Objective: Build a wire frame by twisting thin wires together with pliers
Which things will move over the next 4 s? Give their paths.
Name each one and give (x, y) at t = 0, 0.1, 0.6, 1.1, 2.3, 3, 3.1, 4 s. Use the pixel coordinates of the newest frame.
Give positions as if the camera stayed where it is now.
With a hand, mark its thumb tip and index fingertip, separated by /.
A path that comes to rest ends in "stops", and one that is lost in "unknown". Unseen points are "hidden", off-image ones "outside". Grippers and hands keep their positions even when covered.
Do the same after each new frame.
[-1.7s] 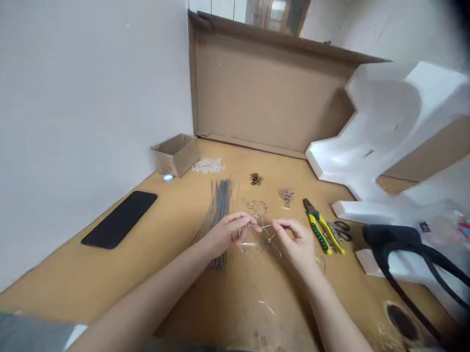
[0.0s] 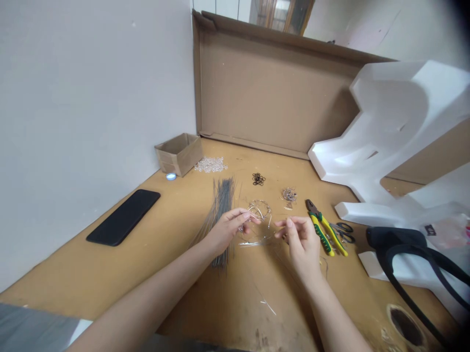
thin silver wire frame: (261, 225) (261, 224) (262, 228) (264, 231) (264, 243) stops
left hand: (249, 214)/(255, 218) (249, 213)/(254, 217) (251, 216)/(257, 221) (255, 220)/(258, 224) (257, 233)/(263, 233) (259, 233)/(256, 239) (259, 234)/(258, 238) (257, 230)/(253, 236)
right hand: (288, 223)/(288, 224) (286, 224)/(286, 224) (285, 223)/(283, 225) (280, 227)/(278, 228) (278, 229)/(274, 229) (276, 230)/(273, 230) (275, 230)/(272, 231) (274, 231)/(267, 233)

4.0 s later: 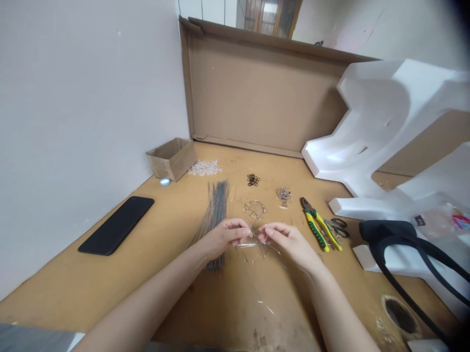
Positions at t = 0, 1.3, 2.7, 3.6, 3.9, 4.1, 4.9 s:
right hand: (267, 231)/(261, 233) (264, 235)/(264, 237) (266, 235)/(266, 239) (264, 235)/(265, 235) (262, 239)/(266, 235) (261, 236)/(267, 236) (263, 232)/(264, 234)

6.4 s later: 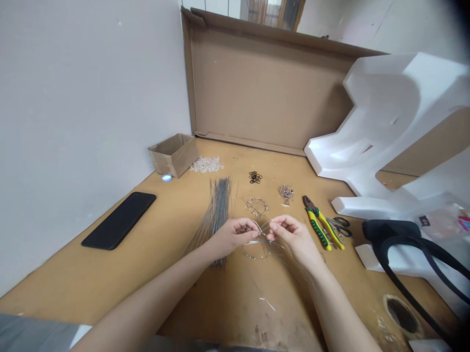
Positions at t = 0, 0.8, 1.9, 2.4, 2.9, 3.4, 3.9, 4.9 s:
thin silver wire frame: (261, 242) (260, 244) (261, 250) (263, 242) (263, 244) (263, 245) (262, 251) (260, 251)
yellow-handled needle-nose pliers: hidden hidden (312, 253) (312, 253) (312, 253) (312, 253) (312, 253) (295, 249)
left hand: (260, 234)/(259, 236) (260, 232)/(257, 237) (261, 242)/(262, 246) (263, 238)/(262, 239) (261, 237)/(259, 238) (261, 240)/(259, 242) (264, 241)/(258, 242) (258, 230)/(256, 234)
right hand: (271, 224)/(272, 225) (271, 225)/(273, 226) (264, 230)/(260, 230) (269, 224)/(264, 225) (269, 227)/(264, 229) (268, 226)/(264, 229) (264, 232)/(261, 238) (308, 256)/(300, 248)

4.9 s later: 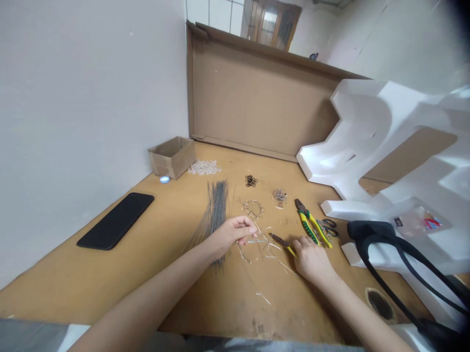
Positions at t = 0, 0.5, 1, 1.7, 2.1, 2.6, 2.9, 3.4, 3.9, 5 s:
yellow-handled needle-nose pliers: (289, 247) (301, 267) (283, 263) (287, 263) (285, 264) (281, 267) (284, 257) stops
left hand: (256, 228)/(254, 232) (257, 229)/(251, 230) (260, 238)/(256, 240) (262, 244)/(259, 245) (262, 244)/(260, 247) (261, 238)/(255, 240) stops
right hand: (300, 254)/(293, 247) (308, 270)/(292, 269) (290, 266)/(281, 273) (292, 265)/(284, 276) (287, 265)/(283, 277) (287, 276)/(284, 274) (291, 266)/(285, 253) (290, 263)/(282, 251) (294, 264)/(283, 250) (292, 266)/(283, 252)

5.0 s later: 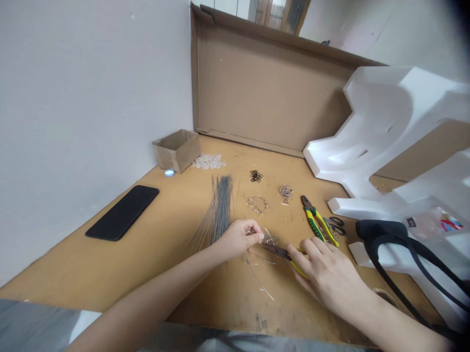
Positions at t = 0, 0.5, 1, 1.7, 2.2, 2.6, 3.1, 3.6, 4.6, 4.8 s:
yellow-handled needle-nose pliers: (289, 255) (289, 254) (290, 255) (291, 255) (290, 254) (291, 254) (296, 257) (296, 259) (316, 260) (312, 260)
left hand: (267, 237)/(261, 240) (267, 235)/(260, 237) (265, 234)/(259, 239) (263, 231)/(258, 235) (263, 233)/(258, 237) (264, 233)/(259, 238) (270, 240)/(263, 244) (270, 246)/(265, 251) (263, 240)/(258, 244) (264, 243)/(260, 246)
right hand: (298, 265)/(289, 250) (298, 263)/(290, 249) (308, 262)/(289, 248) (303, 262)/(293, 247) (301, 261)/(290, 246) (307, 261)/(290, 248) (301, 264)/(295, 254) (296, 266)/(305, 281) (324, 263)/(312, 247) (320, 265)/(308, 250)

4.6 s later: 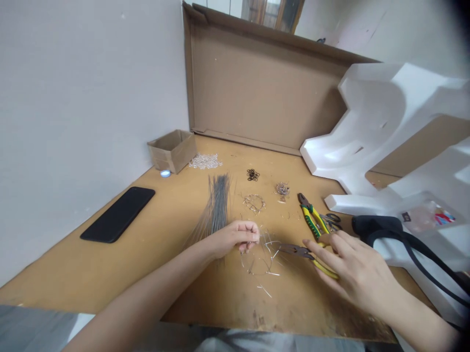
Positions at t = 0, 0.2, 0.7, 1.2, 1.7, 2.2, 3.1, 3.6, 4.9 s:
yellow-handled needle-nose pliers: (309, 255) (305, 256) (301, 253) (298, 256) (294, 257) (304, 255) (287, 244) (313, 248) (313, 248)
left hand: (259, 238)/(254, 242) (260, 240)/(256, 244) (260, 239)/(257, 243) (264, 235)/(265, 243) (265, 238)/(268, 244) (265, 237)/(264, 244) (255, 232)/(257, 233) (245, 234)/(246, 235) (261, 240)/(258, 238)
right hand: (319, 259)/(308, 244) (315, 261)/(303, 246) (317, 257)/(302, 245) (307, 260)/(297, 247) (298, 264)/(289, 252) (310, 266)/(301, 250) (291, 246)/(285, 246) (260, 244)/(257, 247) (269, 233)/(265, 237)

